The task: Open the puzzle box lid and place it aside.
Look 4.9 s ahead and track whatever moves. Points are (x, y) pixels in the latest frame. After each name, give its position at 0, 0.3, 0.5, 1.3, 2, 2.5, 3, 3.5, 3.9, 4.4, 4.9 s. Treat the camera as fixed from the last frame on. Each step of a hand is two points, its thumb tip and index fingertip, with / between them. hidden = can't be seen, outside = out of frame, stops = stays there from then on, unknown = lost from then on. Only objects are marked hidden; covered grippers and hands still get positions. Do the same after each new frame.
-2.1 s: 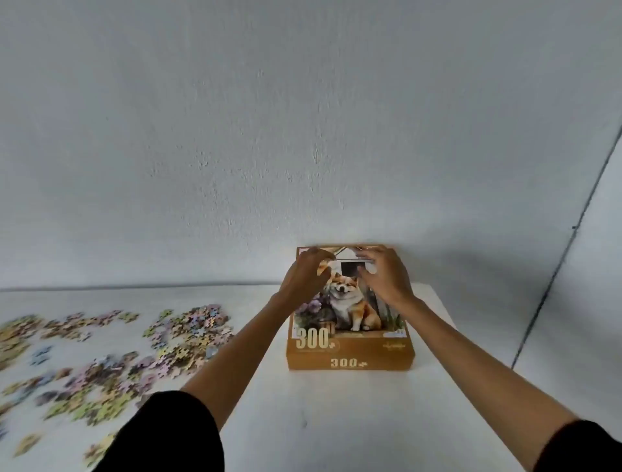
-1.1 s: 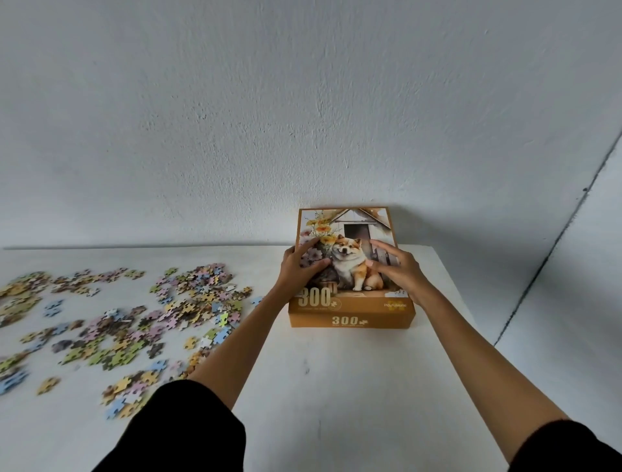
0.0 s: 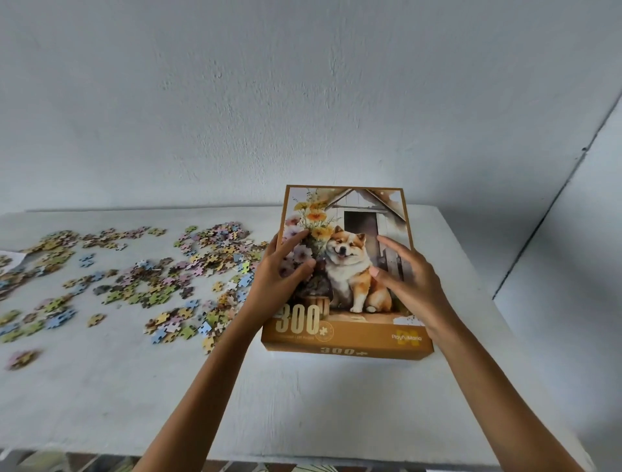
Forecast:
orange puzzle box lid with dog picture: (346, 265) (385, 217) (438, 200) (421, 235) (422, 235) (422, 235) (422, 235) (422, 235) (420, 237) (417, 232) (404, 234)
white puzzle box bottom: hidden (340, 274) (340, 274) (340, 274) (340, 274) (312, 288) (306, 220) (309, 218) (318, 221) (322, 221) (309, 228)
left hand: (318, 258)/(308, 227) (344, 201)/(338, 173) (402, 186)/(392, 160) (401, 225)/(386, 211) (311, 245)/(303, 224) (279, 272)/(278, 256) (278, 211)/(278, 202) (281, 216)/(280, 205) (288, 220)/(288, 205) (291, 222)/(290, 204) (278, 224)/(276, 208)
right hand: (368, 266)/(376, 233) (415, 209)/(415, 181) (476, 188)/(467, 168) (441, 225)/(439, 212) (377, 261)/(375, 233) (336, 296)/(335, 264) (328, 214)/(329, 200) (337, 209)/(342, 191) (417, 224)/(434, 206) (416, 211)/(429, 205) (406, 210)/(418, 199)

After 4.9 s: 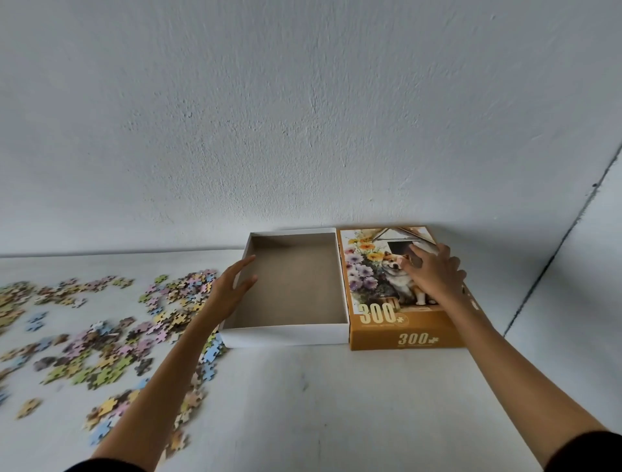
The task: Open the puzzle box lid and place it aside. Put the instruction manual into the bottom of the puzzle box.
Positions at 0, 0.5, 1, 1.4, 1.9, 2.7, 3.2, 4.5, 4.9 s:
left hand: (256, 278)/(254, 258) (246, 288)/(243, 262) (250, 284)/(249, 263) (222, 285)/(225, 265) (11, 324)/(18, 298) outside outside outside outside
right hand: (401, 259)/(415, 245) (396, 266)/(408, 250) (381, 268)/(386, 252) (294, 272)/(296, 251) (82, 312)/(90, 284) outside outside outside outside

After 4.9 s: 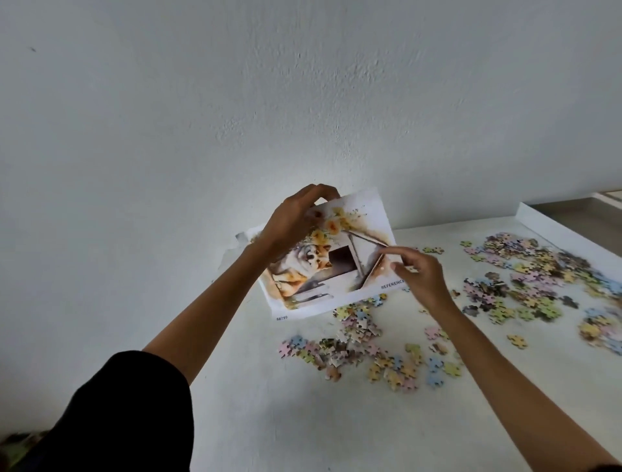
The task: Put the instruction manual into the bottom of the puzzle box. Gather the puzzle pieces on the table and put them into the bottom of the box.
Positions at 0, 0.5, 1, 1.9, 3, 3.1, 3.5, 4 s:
instruction sheet with dog picture: (324, 256) (375, 226) (449, 223) outside (604, 247) (600, 248) (608, 246) (610, 240)
left hand: (318, 219)/(334, 196) (357, 210)/(370, 196) (416, 225)/(429, 190) (610, 221)/(581, 194) (590, 230)/(567, 213) (586, 230)/(563, 213) (593, 214)/(578, 210) (526, 222)/(521, 216)
right hand: (391, 266)/(380, 250) (400, 257)/(404, 235) (474, 240)/(485, 205) outside (608, 228)/(593, 215) (605, 226)/(588, 214) (607, 222)/(593, 213) (562, 222)/(550, 212)

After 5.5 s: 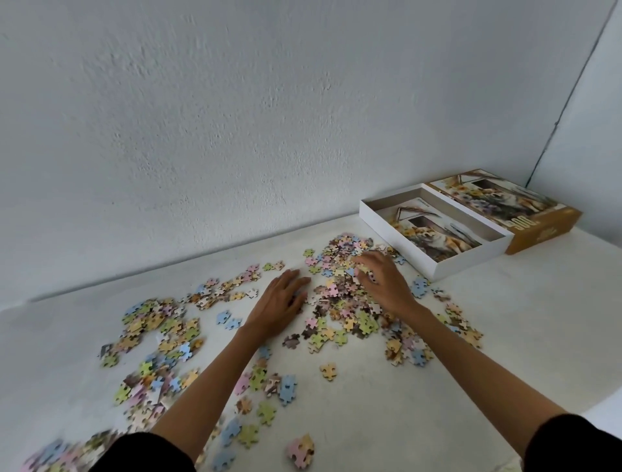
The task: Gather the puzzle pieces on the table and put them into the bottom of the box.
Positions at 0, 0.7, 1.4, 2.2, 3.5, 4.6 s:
pile of colorful puzzle pieces: (326, 313) (325, 309) (302, 320) (311, 316) (282, 335) (261, 343)
left hand: (305, 292)/(308, 274) (303, 290)/(308, 274) (286, 289)/(284, 273) (282, 291)/(279, 278) (264, 275)/(269, 273) (158, 354)/(121, 346)
right hand: (356, 268)/(353, 255) (340, 272)/(345, 254) (306, 259)/(302, 247) (409, 297)/(406, 280) (309, 283)/(310, 265) (283, 293)/(287, 270)

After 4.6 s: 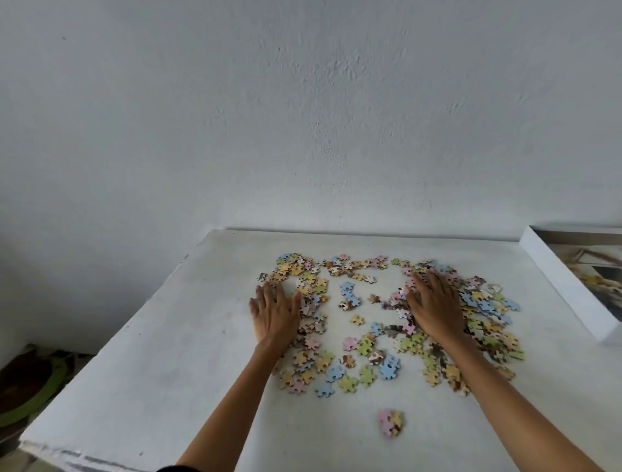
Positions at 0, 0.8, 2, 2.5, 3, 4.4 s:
pile of colorful puzzle pieces: (374, 321) (374, 323) (370, 340) (374, 328) (381, 324) (383, 319)
left hand: (297, 292)/(274, 277) (310, 260)/(303, 249) (353, 273)/(356, 262) (319, 357)/(310, 308) (334, 335)/(321, 294) (352, 315)/(345, 284)
right hand: (407, 287)/(415, 270) (412, 267)/(411, 253) (374, 277)/(367, 263) (360, 373)/(373, 322) (349, 336)/(367, 305) (406, 345)/(434, 300)

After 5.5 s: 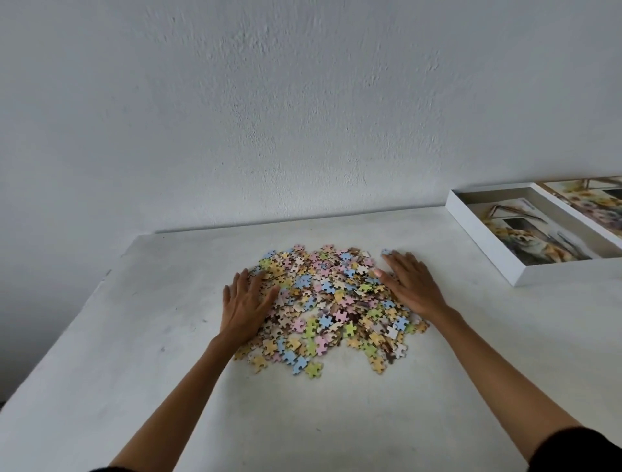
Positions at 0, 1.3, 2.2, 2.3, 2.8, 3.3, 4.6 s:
handful of mostly pink puzzle pieces: hidden (350, 284) (438, 203) (466, 188) (517, 183) (519, 225) (519, 225)
handful of mixed puzzle pieces: hidden (310, 292) (414, 239) (454, 223) (558, 206) (541, 223) (531, 236)
left hand: (277, 287)/(264, 269) (323, 294)/(312, 289) (428, 241)/(416, 234) (461, 225)/(450, 219) (559, 214)/(543, 210) (544, 233)/(531, 225) (350, 295)/(331, 279)
right hand: (381, 273)/(382, 251) (340, 286)/(341, 275) (438, 198)/(439, 192) (467, 186)/(468, 179) (525, 181)/(521, 179) (521, 191)/(514, 193) (380, 268)/(379, 256)

